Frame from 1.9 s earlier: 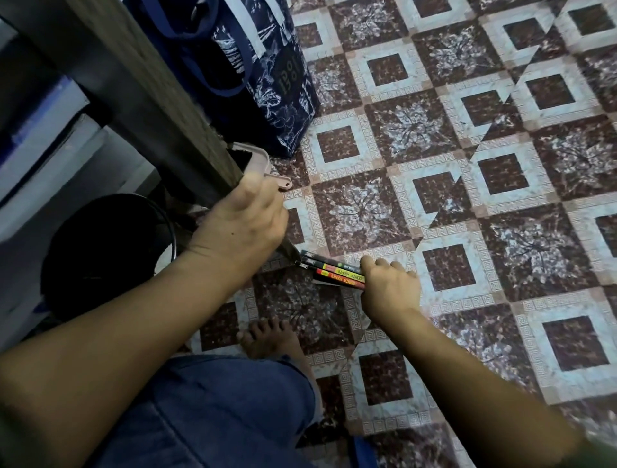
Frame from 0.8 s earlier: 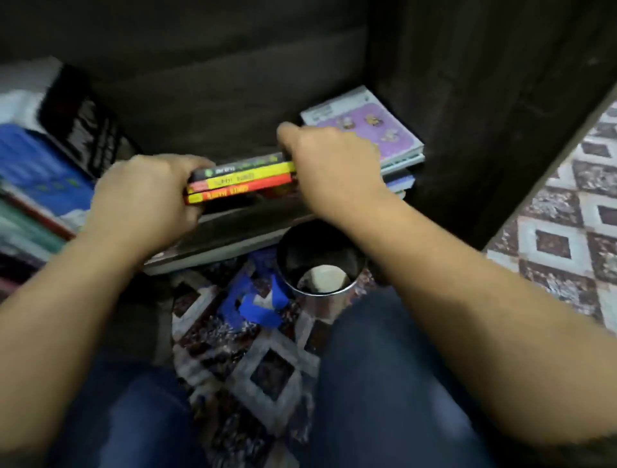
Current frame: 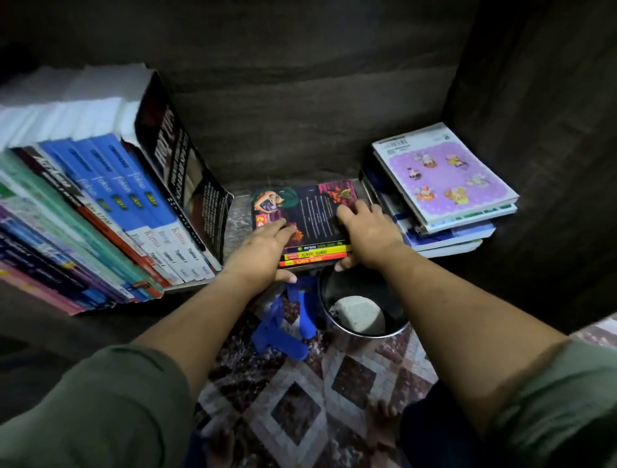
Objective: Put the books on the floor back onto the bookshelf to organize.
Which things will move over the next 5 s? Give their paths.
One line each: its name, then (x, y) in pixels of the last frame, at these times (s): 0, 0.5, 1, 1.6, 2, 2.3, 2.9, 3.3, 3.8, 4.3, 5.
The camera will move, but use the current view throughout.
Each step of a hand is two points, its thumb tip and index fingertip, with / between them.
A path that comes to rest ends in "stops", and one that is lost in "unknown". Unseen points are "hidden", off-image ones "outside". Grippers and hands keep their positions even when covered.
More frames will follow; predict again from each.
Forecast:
black and magenta paperback: (307, 214) (288, 225) (263, 226) (154, 196) (151, 193) (153, 190) (164, 192) stops
yellow and black paperback: (314, 252) (271, 215) (271, 215) (271, 215) (271, 215) (271, 215) (292, 234) (294, 230) (227, 199) (169, 206) (187, 206)
red and black paperback: (314, 260) (246, 266) (246, 266) (246, 266) (246, 266) (246, 266) (246, 266) (246, 266) (246, 266) (246, 266) (296, 235)
left hand: (296, 279)/(292, 224) (156, 171)/(99, 113) (145, 167)/(99, 113) (146, 188)/(92, 116) (145, 199)/(57, 125) (165, 193)/(73, 125) (171, 188)/(72, 126) (169, 189)/(71, 124) (139, 170)/(71, 123) (126, 171)/(69, 124) (130, 171)/(65, 125)
right hand: (340, 274)/(342, 216) (319, 268)/(303, 223) (325, 249)/(292, 232) (228, 227)/(189, 149) (194, 250)/(199, 190) (201, 243)/(198, 188) (336, 273)/(315, 219) (346, 257)/(323, 219) (264, 196)/(258, 171) (213, 228)/(186, 163) (341, 246)/(314, 223)

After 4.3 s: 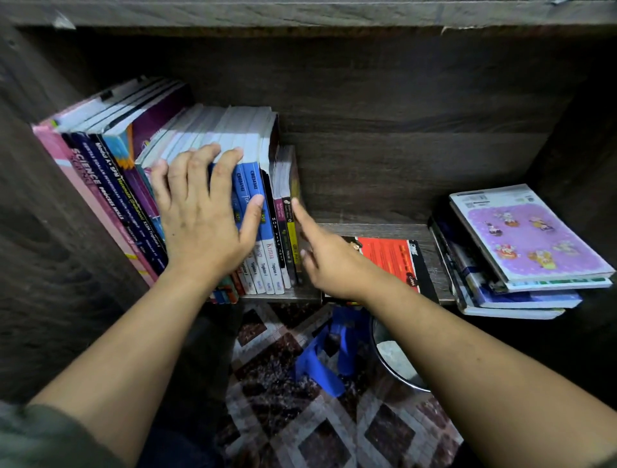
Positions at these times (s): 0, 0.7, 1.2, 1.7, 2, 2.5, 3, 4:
red and black paperback: (386, 265) (373, 269) (335, 227) (300, 227) (299, 225) stops
thin cartoon books with lilac back cover: (528, 236) (528, 236) (528, 236) (528, 236) (528, 236) (528, 236) (530, 233) (372, 273)
left hand: (256, 192)/(226, 151) (258, 193)/(223, 152) (257, 193)/(225, 152) (256, 201)/(226, 153) (264, 201)/(225, 153) (295, 220)/(275, 171) (281, 208)/(264, 166) (285, 205)/(264, 151)
right hand: (304, 250)/(295, 191) (407, 288)/(382, 260) (342, 240)/(332, 189) (295, 262)/(303, 208) (295, 256)/(300, 202) (338, 244)/(331, 203) (490, 269)/(492, 235) (355, 318)/(339, 299)

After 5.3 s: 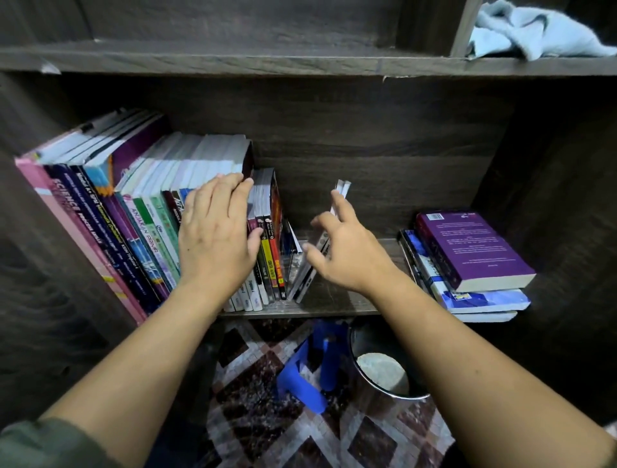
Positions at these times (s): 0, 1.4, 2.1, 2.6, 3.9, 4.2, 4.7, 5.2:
thin cartoon books with lilac back cover: (318, 241) (293, 229) (288, 232) stops
thick purple novel: (472, 249) (472, 249) (472, 249) (472, 249) (475, 248) (475, 249) (471, 249) (447, 253)
blue and white paperback: (472, 298) (472, 298) (472, 298) (472, 298) (472, 298) (472, 298) (514, 300) (475, 317)
green paperback bunched with a white-spined book: (480, 317) (480, 317) (480, 317) (480, 317) (480, 317) (480, 317) (531, 323) (480, 340)
left hand: (256, 228)/(238, 181) (246, 239)/(230, 176) (255, 241)/(233, 176) (251, 242)/(229, 174) (267, 240)/(250, 209) (268, 239)/(250, 208) (265, 238)/(248, 207) (262, 239)/(245, 206)
right hand: (306, 246)/(313, 222) (296, 302)/(298, 240) (298, 241)/(286, 241) (267, 250)/(260, 196) (432, 309)/(439, 262) (444, 300)/(440, 264) (440, 297)/(433, 257) (413, 307)/(406, 276)

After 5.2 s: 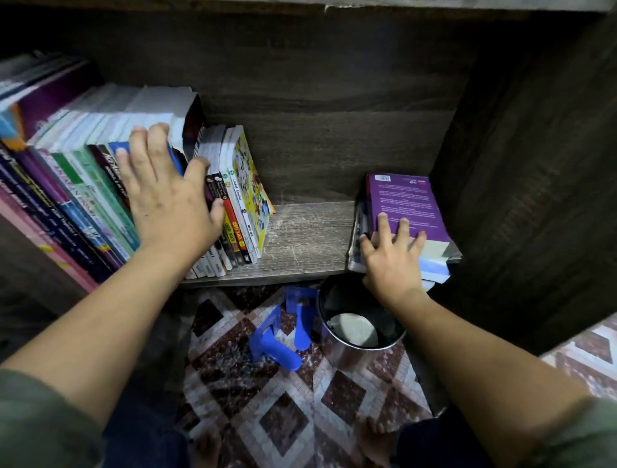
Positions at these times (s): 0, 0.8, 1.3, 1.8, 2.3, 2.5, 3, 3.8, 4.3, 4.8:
thick purple novel: (407, 210) (360, 215) (358, 215) (313, 232) (319, 215) (313, 212) (303, 207) (273, 184) (248, 190) (257, 189)
thin grey paperback: hidden (404, 221) (400, 223) (365, 226) (350, 210) stops
blue and white paperback: (432, 270) (346, 274) (347, 272) (328, 290) (387, 259) stops
green paperback bunched with a white-spined book: (424, 285) (339, 284) (336, 281) (316, 298) (324, 275) stops
left hand: (215, 200)/(192, 164) (215, 201)/(194, 167) (212, 200)/(191, 166) (215, 199)/(191, 166) (204, 207)/(189, 164) (206, 207)/(189, 163) (204, 208)/(188, 166) (200, 208)/(191, 167) stops
right hand: (374, 264)/(368, 235) (357, 299)/(347, 231) (357, 287)/(361, 232) (336, 308)/(331, 250) (319, 284)/(340, 232) (301, 262)/(339, 222) (289, 245)/(318, 200) (261, 183)/(268, 152) (261, 207)/(265, 160) (309, 253)/(322, 223)

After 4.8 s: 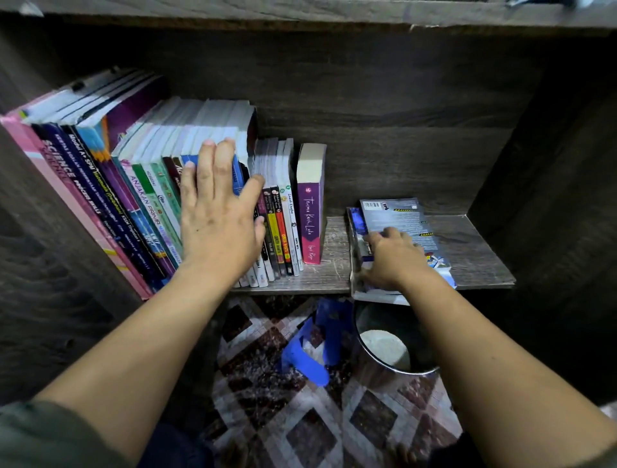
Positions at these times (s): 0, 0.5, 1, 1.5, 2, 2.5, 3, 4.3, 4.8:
thin grey paperback: (403, 230) (409, 233) (390, 219) (343, 216) (319, 198) (322, 203) stops
blue and white paperback: (364, 241) (364, 241) (364, 241) (364, 241) (364, 241) (364, 241) (407, 249) (343, 203) (330, 192)
right hand: (355, 269)/(368, 239) (394, 258)/(397, 240) (416, 246)/(403, 231) (342, 218)/(331, 205) (328, 216)/(325, 188) (338, 244)/(336, 223) (363, 296)/(388, 250) (341, 206)/(344, 163) (335, 230)/(332, 207)

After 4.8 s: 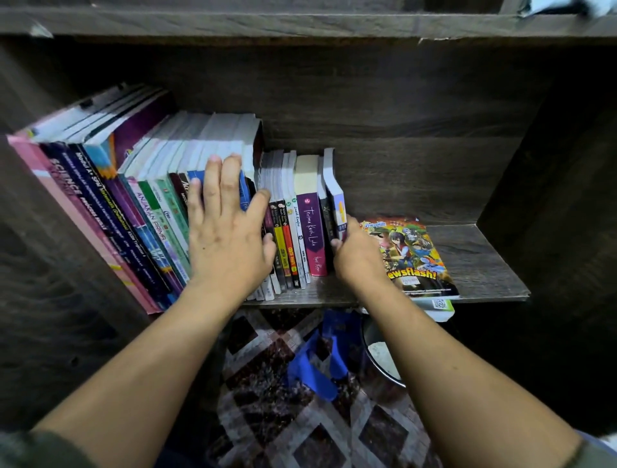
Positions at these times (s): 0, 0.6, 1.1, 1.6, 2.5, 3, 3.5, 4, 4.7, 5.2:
colourful Newsflash comic book: (410, 257) (405, 257) (424, 261) (419, 246) (344, 215) stops
green paperback bunched with a white-spined book: (434, 309) (434, 309) (434, 309) (434, 309) (434, 309) (439, 274) (451, 270) (394, 218) (357, 216) (351, 206)
left hand: (263, 234)/(256, 192) (261, 235)/(254, 192) (264, 236)/(254, 193) (262, 237)/(253, 194) (261, 235)/(254, 191) (261, 236)/(255, 192) (263, 235)/(254, 193) (266, 235)/(254, 196) (263, 235)/(255, 194) (272, 224)/(256, 199)
right hand: (341, 242)/(338, 218) (354, 301)/(387, 265) (377, 290)/(405, 260) (411, 254)/(408, 247) (353, 265)/(349, 232) (409, 283)/(400, 252) (411, 266)/(405, 236) (390, 223)/(413, 185) (347, 277)/(361, 238) (334, 272)/(349, 233)

